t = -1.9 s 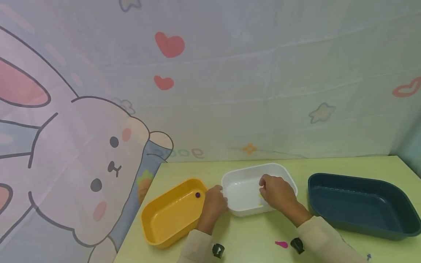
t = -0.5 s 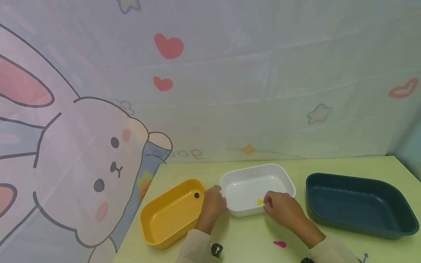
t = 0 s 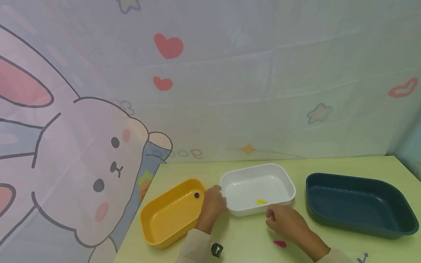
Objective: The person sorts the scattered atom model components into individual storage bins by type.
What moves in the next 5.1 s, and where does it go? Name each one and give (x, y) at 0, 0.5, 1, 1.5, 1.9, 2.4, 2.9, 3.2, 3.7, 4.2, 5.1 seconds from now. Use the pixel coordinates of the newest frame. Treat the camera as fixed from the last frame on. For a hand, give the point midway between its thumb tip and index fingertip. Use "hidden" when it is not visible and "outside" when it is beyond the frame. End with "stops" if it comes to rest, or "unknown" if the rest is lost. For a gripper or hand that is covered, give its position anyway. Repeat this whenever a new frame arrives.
right hand: (265, 214) (267, 225) (268, 231) (274, 234) (276, 236) (276, 234) (273, 224) (270, 214) (264, 198) (262, 189) (259, 188)

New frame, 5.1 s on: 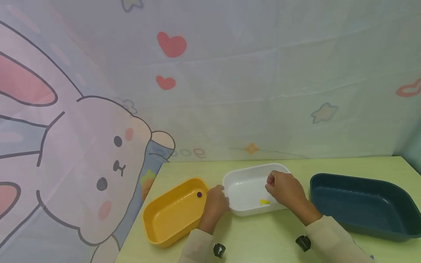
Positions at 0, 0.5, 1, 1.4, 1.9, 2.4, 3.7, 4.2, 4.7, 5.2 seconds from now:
right hand: (264, 183) (269, 184) (274, 191) (276, 200) (277, 210) (280, 220) (291, 237) (292, 238) unknown

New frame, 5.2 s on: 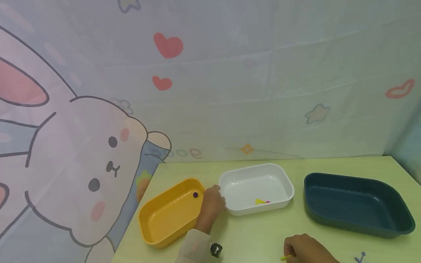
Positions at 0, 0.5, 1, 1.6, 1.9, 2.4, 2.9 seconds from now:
yellow plastic peg: (285, 258) (281, 234) (270, 215) (266, 201) (264, 194) (261, 208) (261, 208)
right hand: (281, 250) (275, 231) (264, 212) (260, 200) (260, 193) (260, 190) (264, 193)

